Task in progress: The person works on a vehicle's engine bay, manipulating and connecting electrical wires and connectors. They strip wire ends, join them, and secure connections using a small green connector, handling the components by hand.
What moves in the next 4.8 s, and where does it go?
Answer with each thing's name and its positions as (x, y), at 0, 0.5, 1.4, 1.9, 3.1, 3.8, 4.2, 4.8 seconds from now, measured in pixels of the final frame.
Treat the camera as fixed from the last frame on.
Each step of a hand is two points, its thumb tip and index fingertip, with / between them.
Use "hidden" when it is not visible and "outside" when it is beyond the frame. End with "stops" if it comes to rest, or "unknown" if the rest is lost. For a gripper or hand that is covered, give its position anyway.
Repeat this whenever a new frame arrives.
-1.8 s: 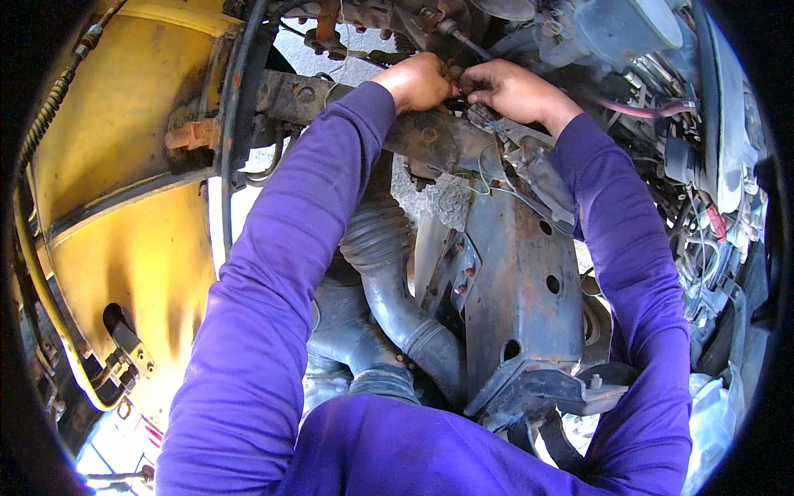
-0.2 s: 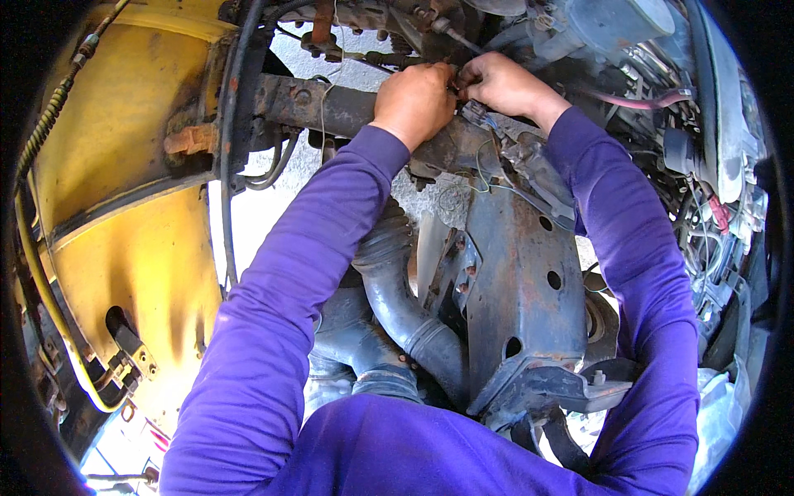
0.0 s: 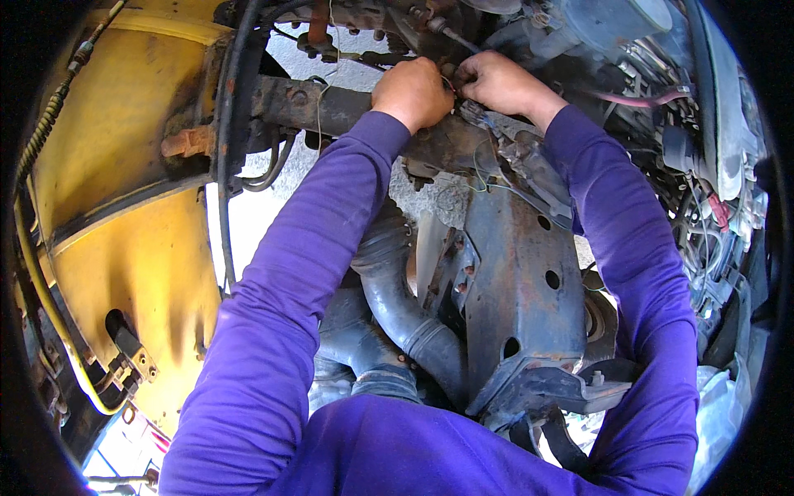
left hand: (444, 95)/(428, 86) (448, 84)/(440, 79) (453, 95)/(442, 77) (446, 87)/(435, 66) (446, 93)/(438, 56) (445, 86)/(445, 58) (445, 94)/(437, 50) (456, 92)/(446, 75)

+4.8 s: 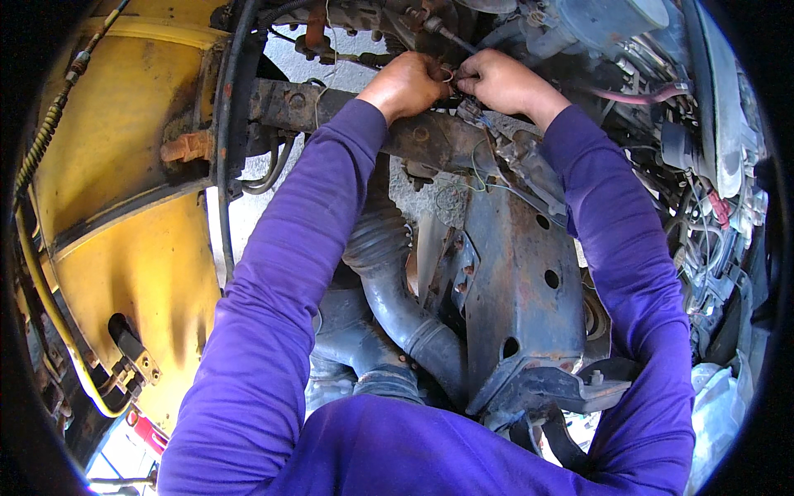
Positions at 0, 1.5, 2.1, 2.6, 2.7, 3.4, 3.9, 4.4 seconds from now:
dark wiring plug with red and white wires: (453, 81) (463, 85) (432, 87) (436, 79) (432, 77) (422, 135) (441, 135) (461, 109)
left hand: (452, 92)/(442, 75) (447, 99)/(455, 87) (382, 103)/(395, 92) (415, 87)/(408, 82) (410, 84)/(406, 76) (426, 150)/(405, 142) (446, 154)/(430, 141) (391, 81)/(382, 61)
right hand: (457, 87)/(459, 83) (475, 89)/(480, 97) (492, 105)/(489, 112) (488, 103)/(485, 113) (485, 103)/(482, 112) (488, 86)/(485, 96) (472, 85)/(482, 100) (460, 90)/(467, 95)

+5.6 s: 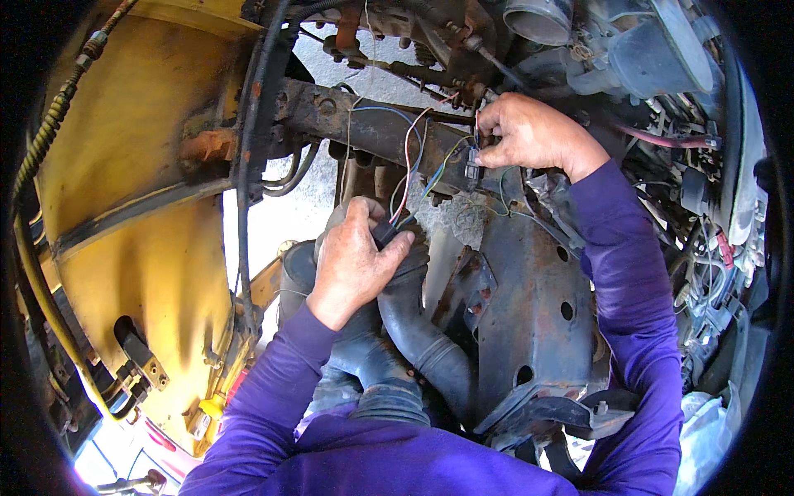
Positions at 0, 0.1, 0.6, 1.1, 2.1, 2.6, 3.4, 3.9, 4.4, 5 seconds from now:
dark wiring plug with red and white wires: (474, 162) (473, 164) (471, 160) (470, 159) (469, 159) (470, 157) (468, 151) (470, 155) (469, 156) (466, 142)
black socket with loose blue, pink and white wires: (386, 231) (390, 234) (403, 185) (422, 216) (406, 178) (411, 187) (402, 178) (464, 249) (462, 203) (462, 203)
left hand: (407, 234)/(376, 215) (409, 244)/(383, 224) (414, 177)/(390, 174) (376, 181)/(392, 184) (390, 164)/(410, 148) (383, 156)/(420, 143) (363, 139)/(375, 126) (363, 255)/(371, 243) (431, 163)/(426, 116) (451, 147)/(445, 119)

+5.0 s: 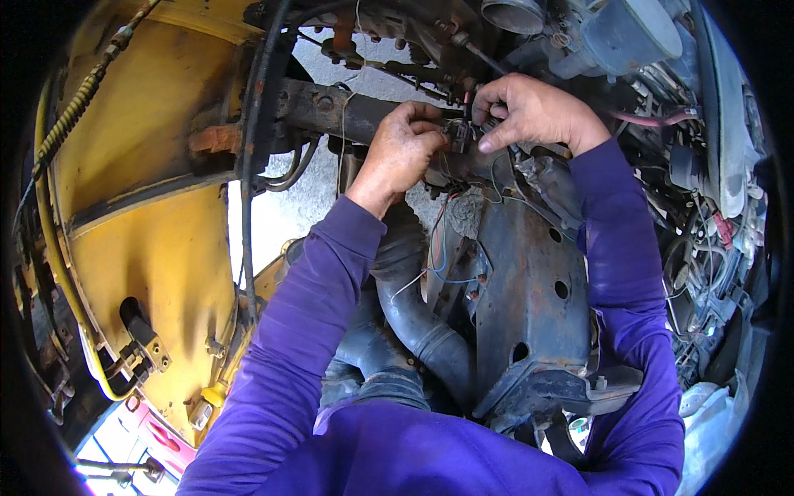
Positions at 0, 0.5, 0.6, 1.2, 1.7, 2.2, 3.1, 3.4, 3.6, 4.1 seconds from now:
dark wiring plug with red and white wires: (457, 131) (463, 125) (464, 124) (466, 129) (471, 130) (468, 125) (466, 121) (469, 116) stops
left hand: (443, 137)/(437, 111) (477, 138)/(463, 107) (475, 138)/(463, 108) (487, 148)/(456, 111) (483, 147)/(457, 110) (484, 141)/(454, 109) (483, 137)/(458, 109) (476, 125)/(466, 112) (469, 114)/(466, 108) (466, 104)/(457, 106)
right hand: (480, 150)/(478, 124) (487, 120)/(485, 112) (487, 117)/(485, 112) (484, 136)/(500, 119) (487, 144)/(500, 135) (517, 113)/(516, 100) (480, 111)/(483, 100) (507, 126)/(516, 118) (494, 149)/(514, 141) (498, 142)/(513, 130)

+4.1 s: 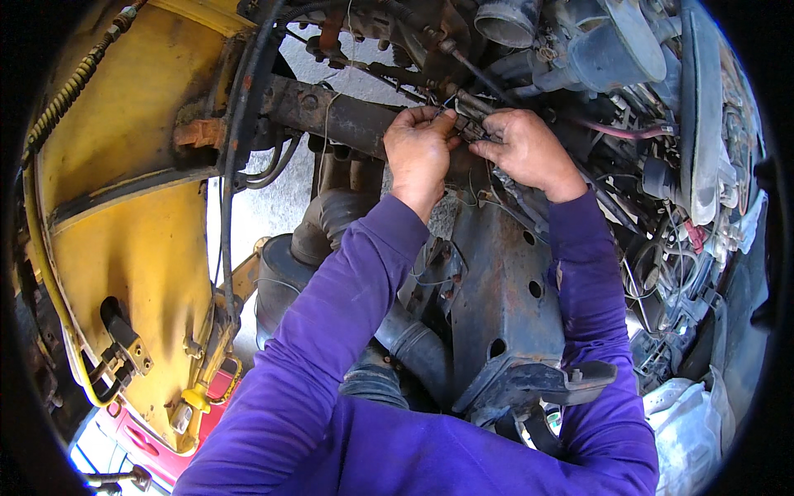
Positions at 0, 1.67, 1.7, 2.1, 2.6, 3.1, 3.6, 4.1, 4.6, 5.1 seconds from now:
dark wiring plug with red and white wires: (454, 119) (454, 127) (454, 126) (452, 121) (452, 119) (453, 116) (444, 121) (439, 126) (446, 117) (448, 120)
left hand: (449, 110)/(440, 111) (448, 120)/(440, 118) (448, 121)/(439, 117) (448, 119)/(443, 113) (444, 115)/(440, 112) (444, 112)/(438, 107) (458, 120)/(445, 110) (434, 125)/(434, 115) (444, 119)/(439, 108) (449, 122)/(438, 110)
right hand: (478, 148)/(492, 137) (475, 154)/(492, 147) (475, 154)/(492, 149) (477, 144)/(487, 142) (470, 140)/(480, 135) (478, 146)/(491, 123) (477, 150)/(489, 132) (477, 147)/(488, 135) (478, 137)/(483, 139) (478, 131)/(479, 140)

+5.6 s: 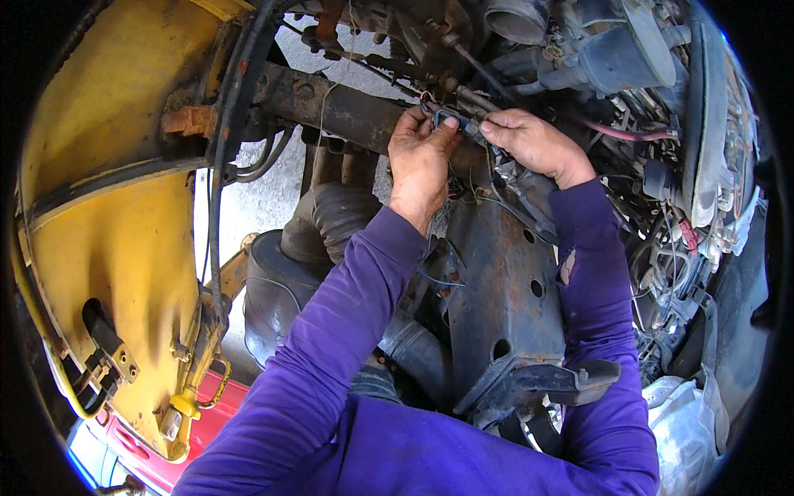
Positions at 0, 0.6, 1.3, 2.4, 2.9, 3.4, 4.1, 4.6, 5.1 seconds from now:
dark wiring plug with red and white wires: (444, 118) (443, 115) (443, 117) (450, 107) (445, 111) (447, 107) (453, 113) stops
left hand: (450, 120)/(438, 107) (445, 119)/(434, 106) (443, 118)/(434, 109) (457, 106)/(441, 100) (451, 108)/(438, 101) (452, 105)/(440, 103) (457, 115)/(449, 109) (475, 149)/(448, 103) (469, 142)/(444, 101)
right hand: (479, 127)/(481, 131) (478, 125)/(479, 130) (478, 131)/(485, 122) (475, 140)/(486, 121) (471, 144)/(483, 123) (472, 139)/(486, 121) (471, 137)/(484, 121) (472, 127)/(468, 112) (475, 119)/(473, 126)

